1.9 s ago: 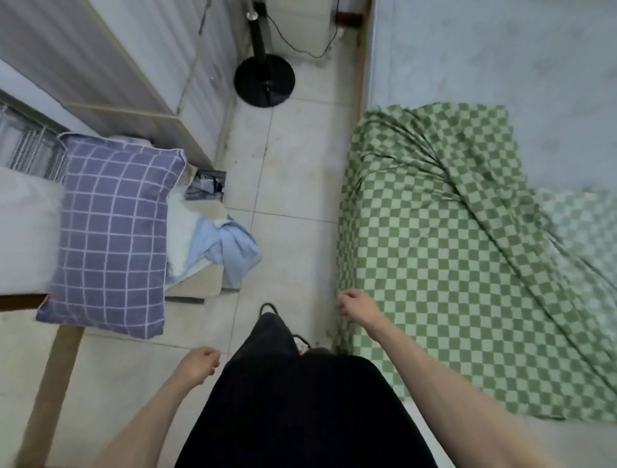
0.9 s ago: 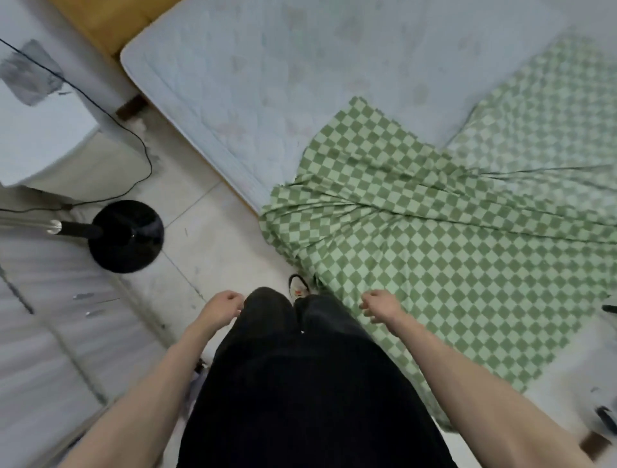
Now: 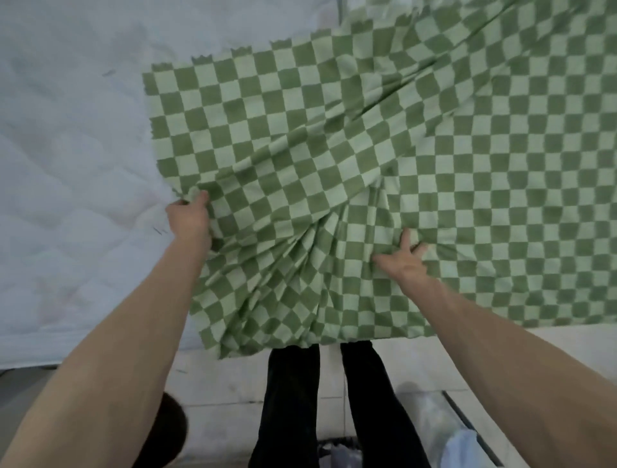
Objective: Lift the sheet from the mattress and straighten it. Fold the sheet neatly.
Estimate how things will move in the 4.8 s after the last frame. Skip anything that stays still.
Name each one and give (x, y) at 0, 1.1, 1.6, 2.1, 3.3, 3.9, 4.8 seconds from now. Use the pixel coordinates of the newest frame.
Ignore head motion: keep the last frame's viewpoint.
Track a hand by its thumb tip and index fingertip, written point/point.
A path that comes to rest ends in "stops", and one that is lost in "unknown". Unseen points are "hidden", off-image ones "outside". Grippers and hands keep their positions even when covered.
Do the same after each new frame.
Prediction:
green checkered bed sheet: (415, 164) (506, 202) (534, 195) (561, 235) (494, 194) (450, 158) (435, 161)
left hand: (205, 191)/(196, 200) outside outside outside (417, 378)/(400, 370) (356, 340)/(356, 347) (122, 263)/(136, 272)
right hand: (374, 256)/(407, 231) outside outside outside (548, 334)/(536, 319) (377, 307)/(351, 299) (171, 41)/(189, 27)

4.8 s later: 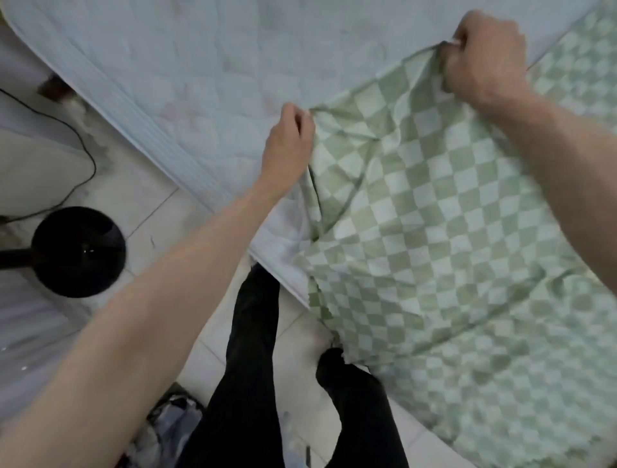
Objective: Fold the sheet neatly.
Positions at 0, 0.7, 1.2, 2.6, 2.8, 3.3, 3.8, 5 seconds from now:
green checkered bed sheet: (472, 251) (378, 92) (354, 119) (306, 113) (303, 116) (330, 147) (314, 157) (308, 190)
left hand: (302, 116)/(300, 128) (201, 7)/(193, 21) (218, 79)/(210, 50) outside outside (194, 117)/(217, 116) (246, 152)/(260, 147) (250, 227)/(275, 223)
right hand: (450, 50)/(455, 52) (272, 125)/(298, 110) (262, 174)/(282, 173) (231, 185)/(234, 186) (232, 177)/(235, 178) (245, 212)/(243, 214) (272, 242)/(268, 239) (280, 297)/(286, 300)

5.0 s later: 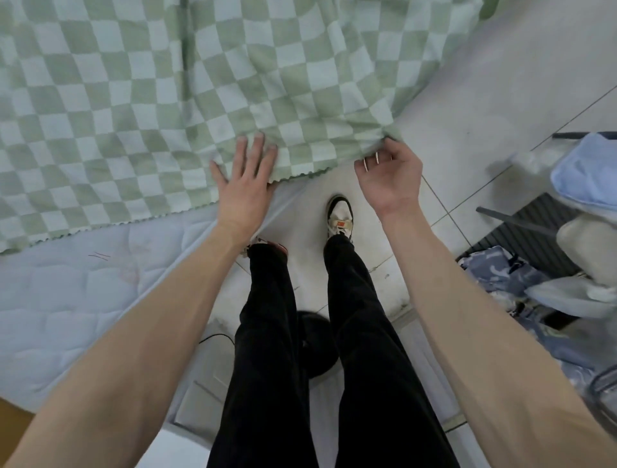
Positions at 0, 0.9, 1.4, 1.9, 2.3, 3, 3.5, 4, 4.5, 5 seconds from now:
green checkered bed sheet: (212, 87) (211, 70) (141, 20) (101, 4) outside (252, 8) (288, 27) (312, 32) (314, 28) (312, 34)
left hand: (274, 186)/(268, 151) (234, 198)/(246, 180) (72, 171)/(87, 162) (257, 154)/(248, 141) (296, 144)/(293, 141) (467, 157)/(462, 154) (469, 163)/(460, 161) (469, 161)/(459, 154) (471, 166)/(475, 149) (471, 166)/(474, 148)
right hand: (375, 146)/(382, 136) (337, 156)/(336, 158) (330, 158)/(341, 153) (342, 152)/(363, 151) (372, 157)/(376, 153) (444, 166)/(442, 156) (463, 164)/(450, 162) (475, 158)/(462, 156) (477, 157)/(465, 158) (479, 161)/(464, 159)

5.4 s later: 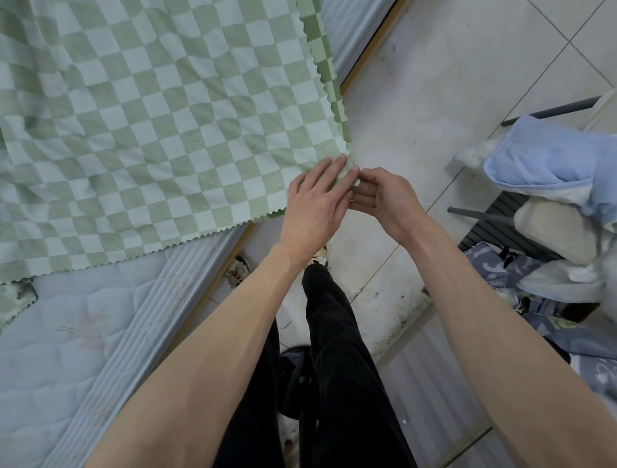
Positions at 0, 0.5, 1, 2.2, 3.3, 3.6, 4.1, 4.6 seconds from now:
green checkered bed sheet: (159, 121) (145, 124) (150, 131) (166, 155) (178, 158) (184, 161) (182, 161) (181, 166)
left hand: (346, 191)/(349, 168) (329, 200)/(318, 170) (256, 194)/(268, 206) (263, 216)/(265, 218) (271, 215)/(278, 216) (262, 204)/(272, 209) (259, 214)/(262, 220) (257, 221)/(256, 225)
right hand: (360, 175)/(343, 177) (349, 189)/(347, 186) (370, 182)/(370, 177) (374, 183)/(376, 177) (390, 176)/(390, 169) (392, 175)/(393, 168) (398, 175)/(398, 166) (399, 178)/(398, 168)

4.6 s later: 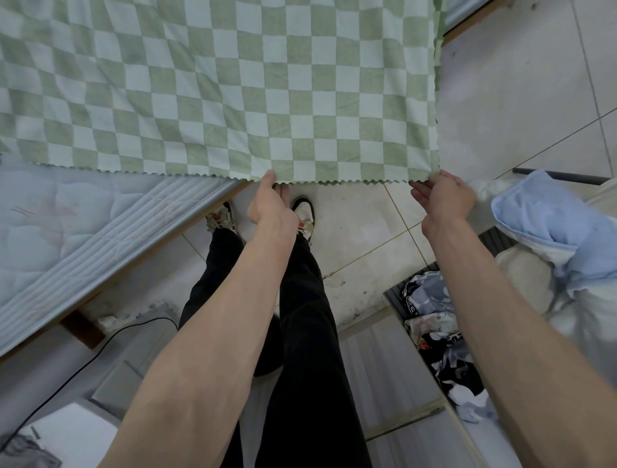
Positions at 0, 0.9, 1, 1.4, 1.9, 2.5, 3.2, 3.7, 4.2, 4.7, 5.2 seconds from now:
green checkered bed sheet: (222, 82) (218, 73) (215, 73) (208, 72) (204, 71) (208, 82) (198, 75) (192, 78) (169, 72) (136, 77) (105, 62)
left hand: (279, 173)/(276, 178) (238, 161)/(247, 165) (232, 160)/(240, 163) (229, 161)/(232, 165) (215, 155)/(228, 161) (189, 153)/(201, 160) (162, 157)/(170, 160) (139, 154)/(147, 163) (143, 165)/(147, 170) (135, 168)/(151, 173) (106, 162)/(113, 159)
right hand: (430, 184)/(434, 174) (451, 181)/(446, 169) (459, 180)/(456, 170) (464, 175)/(464, 167) (470, 172)/(469, 162) (468, 174)/(465, 162) (482, 170)/(481, 158) (477, 169)/(471, 160) (247, 159)/(244, 183) (183, 167)/(176, 176) (187, 164)/(189, 171)

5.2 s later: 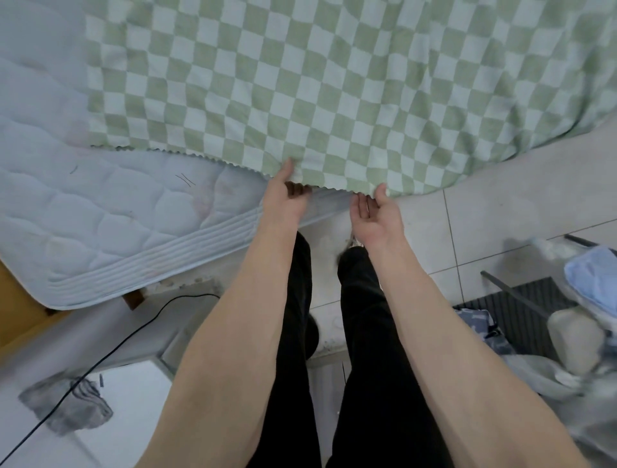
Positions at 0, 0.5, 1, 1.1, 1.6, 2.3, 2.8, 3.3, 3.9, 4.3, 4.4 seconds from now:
green checkered bed sheet: (342, 82) (336, 74) (323, 80) (321, 80) (314, 66) (274, 56) (271, 36) hidden hidden hidden hidden
left hand: (299, 161)/(299, 158) (257, 156)/(259, 161) (229, 155)/(231, 157) (224, 158)/(223, 160) (174, 125)/(188, 130) (98, 123)/(108, 129) (60, 112)/(73, 119) unknown
right hand: (375, 182)/(366, 186) (380, 182)/(375, 183) (378, 190)/(375, 194) (377, 190)/(374, 194) (377, 193)/(374, 195) (358, 191)/(361, 190) (349, 191)/(352, 190) unknown

